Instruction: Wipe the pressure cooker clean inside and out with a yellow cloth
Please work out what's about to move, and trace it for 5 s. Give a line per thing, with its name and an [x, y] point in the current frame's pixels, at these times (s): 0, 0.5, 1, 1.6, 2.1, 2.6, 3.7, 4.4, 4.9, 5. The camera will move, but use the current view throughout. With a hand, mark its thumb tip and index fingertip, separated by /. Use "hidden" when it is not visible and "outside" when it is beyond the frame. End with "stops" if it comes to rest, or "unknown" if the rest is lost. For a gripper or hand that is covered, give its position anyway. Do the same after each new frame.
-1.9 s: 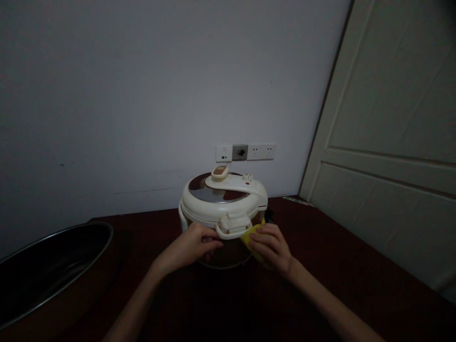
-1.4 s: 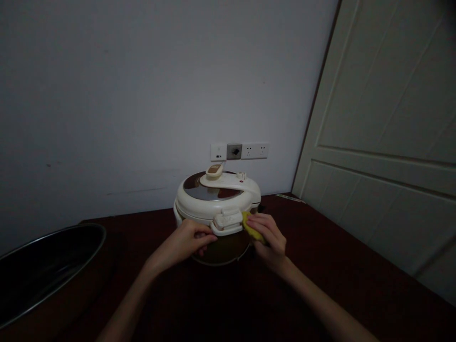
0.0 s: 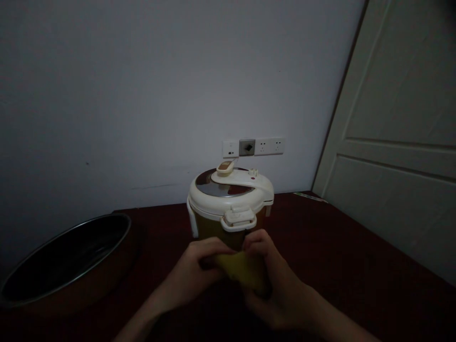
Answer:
yellow cloth: [244, 270] [208, 220] [218, 223] [236, 261] [256, 254] [257, 245] [271, 245] [243, 248] [225, 248] [227, 247]
left hand: [227, 270]/[234, 259] [201, 220]/[203, 210] [217, 230]/[224, 221] [233, 250]/[232, 248] [245, 240]/[242, 249] [243, 229]/[242, 244] [257, 234]/[259, 235] [231, 235]/[230, 234] [218, 236]/[217, 236] [219, 236]/[217, 236]
right hand: [250, 285]/[246, 259] [288, 240]/[286, 241] [280, 248]/[278, 247] [245, 266]/[239, 253] [255, 237]/[256, 240] [256, 229]/[260, 237] [270, 245]/[269, 234] [238, 237]/[240, 237] [226, 238]/[226, 237] [228, 238]/[226, 236]

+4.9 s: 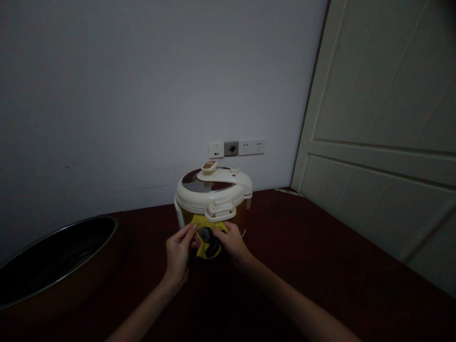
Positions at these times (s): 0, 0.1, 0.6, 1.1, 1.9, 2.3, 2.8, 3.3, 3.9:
yellow cloth: [208, 237] [210, 236] [271, 223] [245, 171] [257, 186] [261, 190] [257, 205] [247, 211] [248, 209]
left hand: [202, 226]/[201, 228] [202, 227]/[202, 227] [229, 237]/[226, 255] [216, 221]/[215, 227] [217, 220]/[213, 234] stops
right hand: [209, 228]/[210, 228] [210, 227]/[209, 227] [268, 213]/[269, 209] [241, 174]/[240, 173] [251, 184]/[250, 182] [257, 190]/[255, 185] [254, 207]/[253, 198] [244, 213]/[241, 205] [247, 212]/[241, 204]

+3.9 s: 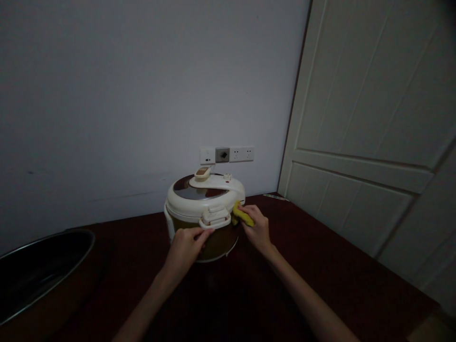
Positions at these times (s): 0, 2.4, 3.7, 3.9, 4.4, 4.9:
yellow cloth: [242, 215] [161, 213] [241, 274] [247, 282] [262, 228] [248, 223]
left hand: [212, 228]/[210, 242] [160, 215]/[163, 211] [237, 284]/[239, 263] [247, 286]/[249, 273] [200, 269]/[201, 274] [190, 267]/[191, 278]

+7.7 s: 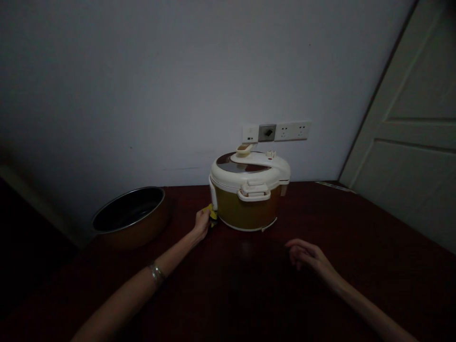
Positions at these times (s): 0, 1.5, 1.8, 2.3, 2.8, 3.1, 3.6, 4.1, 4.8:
yellow cloth: [212, 215] [292, 243] [290, 226] [282, 230] [280, 234] [280, 226] [275, 229] [280, 231] [270, 230]
left hand: [213, 210]/[214, 211] [264, 236]/[264, 231] [234, 225]/[237, 228] [215, 218]/[219, 221] [215, 219]/[220, 222] stops
right hand: [292, 251]/[285, 248] [284, 239]/[287, 228] [287, 222]/[290, 216] [279, 228]/[278, 221] [277, 235]/[274, 227] [282, 229]/[280, 220] [275, 234]/[271, 227] [278, 240]/[273, 229] [268, 233]/[267, 230]

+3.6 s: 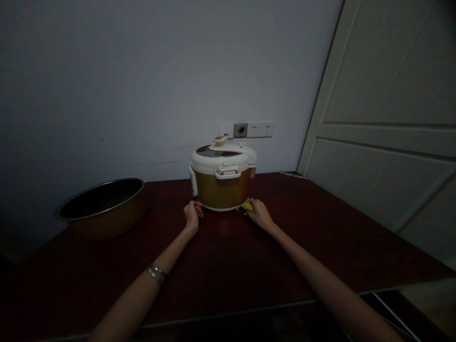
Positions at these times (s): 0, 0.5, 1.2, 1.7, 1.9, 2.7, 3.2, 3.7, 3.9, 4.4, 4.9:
yellow cloth: [247, 208] [250, 208] [242, 209] [245, 208] [251, 204] [218, 204] [202, 186] [198, 176] [203, 201] [209, 199] [211, 199]
left hand: [195, 202]/[200, 205] [195, 202]/[200, 206] [196, 204]/[201, 207] [195, 204]/[200, 207] [194, 204]/[199, 206] [184, 167]/[184, 163] [176, 167]/[179, 165] [187, 170]/[190, 167] [193, 169]/[192, 162] stops
right hand: [247, 212]/[243, 207] [249, 216]/[245, 208] [241, 212]/[241, 210] [243, 210]/[245, 209] [250, 204]/[251, 204] [213, 216]/[209, 210] [190, 201]/[191, 194] [190, 190]/[188, 187] [198, 211]/[198, 210] [205, 210]/[202, 208] [211, 212]/[205, 211]

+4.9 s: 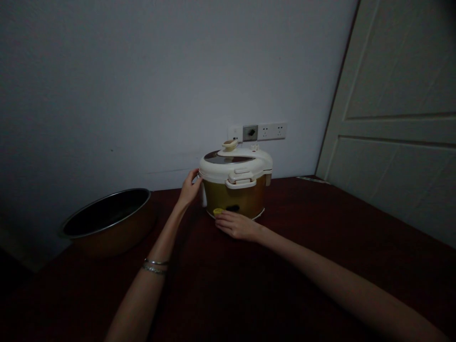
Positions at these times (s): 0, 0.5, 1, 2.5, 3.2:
yellow cloth: [223, 211] [248, 198] [263, 193] [261, 190] [256, 201]
right hand: [223, 226]/[216, 224] [250, 211]/[242, 206] [263, 199]/[260, 195] [258, 196]/[257, 193] [256, 209]/[250, 207]

